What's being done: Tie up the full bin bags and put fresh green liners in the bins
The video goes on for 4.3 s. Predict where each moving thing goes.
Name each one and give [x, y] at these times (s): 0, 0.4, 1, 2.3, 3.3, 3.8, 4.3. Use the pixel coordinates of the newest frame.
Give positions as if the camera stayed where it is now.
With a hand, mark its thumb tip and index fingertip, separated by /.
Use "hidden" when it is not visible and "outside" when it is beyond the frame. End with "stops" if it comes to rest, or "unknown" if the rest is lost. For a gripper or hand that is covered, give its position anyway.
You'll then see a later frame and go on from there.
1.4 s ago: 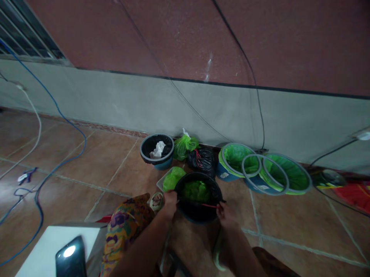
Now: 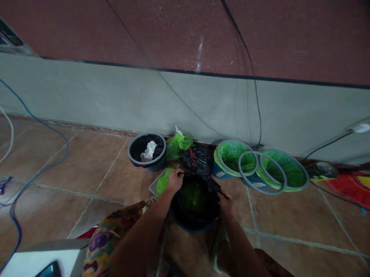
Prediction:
black bin bag with red drawstring: [195, 200] [196, 204] stops
left hand: [181, 176]/[185, 174] [167, 189]/[170, 180] [179, 179]/[181, 180] [202, 207]/[207, 189] [208, 191]/[203, 200] [201, 186]/[204, 187] [199, 189]/[203, 191]

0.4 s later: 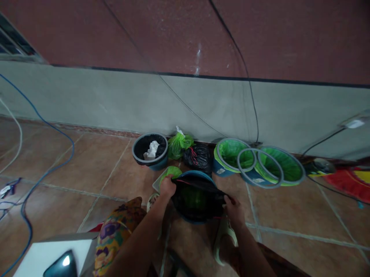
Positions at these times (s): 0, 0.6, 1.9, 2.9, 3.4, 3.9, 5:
left hand: [170, 185]/[173, 177] [181, 174]/[183, 176] [203, 197]/[207, 182] [208, 183]/[204, 192] [202, 180]/[204, 181] [200, 182]/[204, 184] [192, 177]/[188, 182]

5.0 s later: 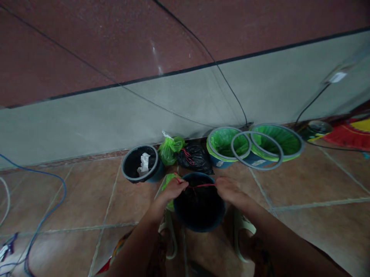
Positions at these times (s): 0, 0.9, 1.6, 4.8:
black bin bag with red drawstring: [199, 202] [200, 206] [201, 207] [199, 155]
left hand: [188, 184]/[186, 190] [199, 189]/[200, 193] [195, 188]/[199, 187] [173, 169]/[169, 161]

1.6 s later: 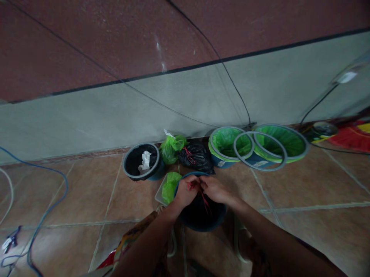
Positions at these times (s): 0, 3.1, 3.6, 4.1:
black bin bag with red drawstring: [201, 206] [200, 154] [192, 135] [192, 135]
left hand: [197, 187]/[200, 187] [175, 167]/[171, 159] [133, 164]/[133, 160] [162, 204]/[160, 191]
right hand: [203, 183]/[197, 184] [187, 135]/[187, 135] [184, 163]/[184, 160] [164, 186]/[164, 190]

